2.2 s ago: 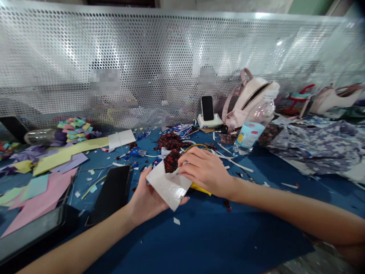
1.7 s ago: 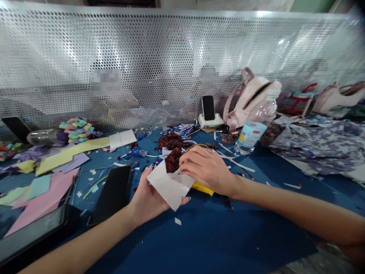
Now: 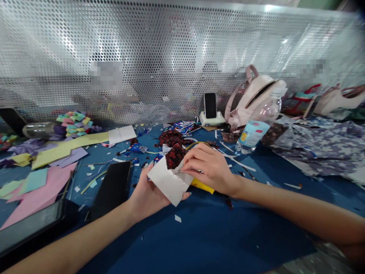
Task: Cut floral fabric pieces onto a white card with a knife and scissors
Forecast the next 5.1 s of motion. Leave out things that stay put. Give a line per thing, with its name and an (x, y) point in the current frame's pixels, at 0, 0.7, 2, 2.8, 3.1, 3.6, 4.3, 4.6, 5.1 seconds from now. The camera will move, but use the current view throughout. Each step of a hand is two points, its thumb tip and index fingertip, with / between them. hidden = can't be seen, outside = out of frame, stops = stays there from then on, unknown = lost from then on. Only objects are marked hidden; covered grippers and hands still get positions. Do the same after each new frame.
white card with dark floral fabric patch: (172, 177) (172, 179) (185, 191) (188, 207) stops
yellow utility knife: (204, 186) (204, 186) (211, 186) (217, 155) (230, 151) (233, 155) (238, 159) stops
scissors with red and yellow handles: (194, 143) (194, 143) (194, 143) (194, 143) (194, 143) (194, 143) (209, 142) (226, 126) (242, 122)
blue floral fabric piece: (137, 148) (137, 148) (137, 148) (137, 148) (137, 148) (137, 148) (137, 148) (139, 148) (140, 131)
left hand: (155, 161)/(177, 162) (156, 165)/(178, 165) (173, 175)/(180, 169) (174, 180)/(186, 177) (179, 185)/(192, 180) (149, 149)/(150, 146) (146, 148)/(147, 142) (144, 144)/(144, 140) (145, 126)/(145, 124)
right hand: (182, 170)/(183, 170) (180, 169)/(183, 170) (213, 191)/(209, 195) (228, 163)/(222, 158) (239, 159)/(237, 155) (205, 155)/(201, 149) (204, 144)/(210, 139) (213, 131)/(215, 135) (208, 131)/(211, 133)

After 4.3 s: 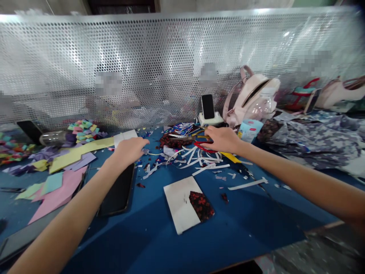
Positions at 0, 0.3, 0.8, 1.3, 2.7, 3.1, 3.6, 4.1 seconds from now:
scissors with red and yellow handles: (200, 142) (209, 128) (214, 126) (183, 121) (179, 128) (179, 128) (183, 127) (184, 126)
blue floral fabric piece: (145, 151) (141, 150) (141, 136) (173, 138) (170, 147) (170, 148) (173, 147) (174, 146)
left hand: (148, 150)/(148, 144) (146, 147)/(146, 143) (146, 130)/(146, 128) (171, 137)/(172, 132) (170, 139)/(170, 137) (167, 137)/(167, 134) (144, 127)/(141, 125) (145, 131)/(142, 129)
right hand: (201, 144)/(207, 139) (207, 132)/(210, 135) (202, 132)/(206, 134) (173, 131)/(177, 129) (175, 141)/(182, 134) (175, 142)/(183, 135) (179, 131)/(181, 135) (179, 132)/(180, 133)

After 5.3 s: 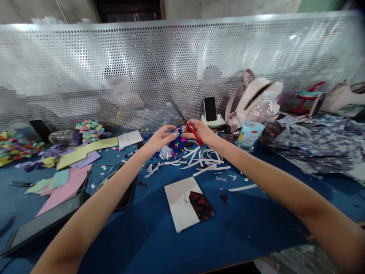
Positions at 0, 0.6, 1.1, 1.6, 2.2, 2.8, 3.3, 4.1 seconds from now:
scissors with red and yellow handles: (187, 124) (190, 120) (190, 122) (189, 123) (189, 124) (190, 123) (188, 124) (195, 125)
left hand: (177, 135)/(178, 132) (173, 133)/(173, 132) (173, 132)/(173, 132) (173, 132)/(174, 132) (172, 128)/(175, 133) (175, 136)/(177, 135) unknown
right hand: (180, 137)/(186, 129) (181, 133)/(189, 127) (181, 135)/(189, 128) (181, 136)/(189, 128) (182, 136)/(189, 128) (183, 135)/(189, 128) (181, 137)/(188, 129) (190, 134)/(198, 125)

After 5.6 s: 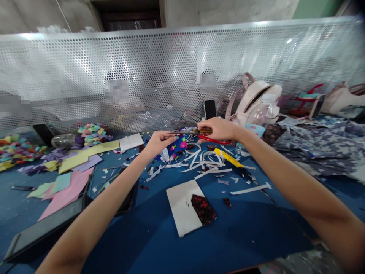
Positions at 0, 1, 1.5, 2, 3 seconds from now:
scissors with red and yellow handles: (199, 133) (196, 117) (196, 117) (198, 115) (208, 140)
blue floral fabric piece: (177, 145) (179, 144) (185, 144) (180, 139) (183, 160)
left hand: (178, 137)/(178, 134) (174, 133)/(176, 133) (182, 140)/(184, 140) (172, 129)/(174, 131) (179, 141)/(180, 151)
right hand: (196, 143)/(204, 135) (185, 134)/(193, 129) (188, 130)/(195, 124) (189, 121)/(191, 124) (196, 144)/(202, 143)

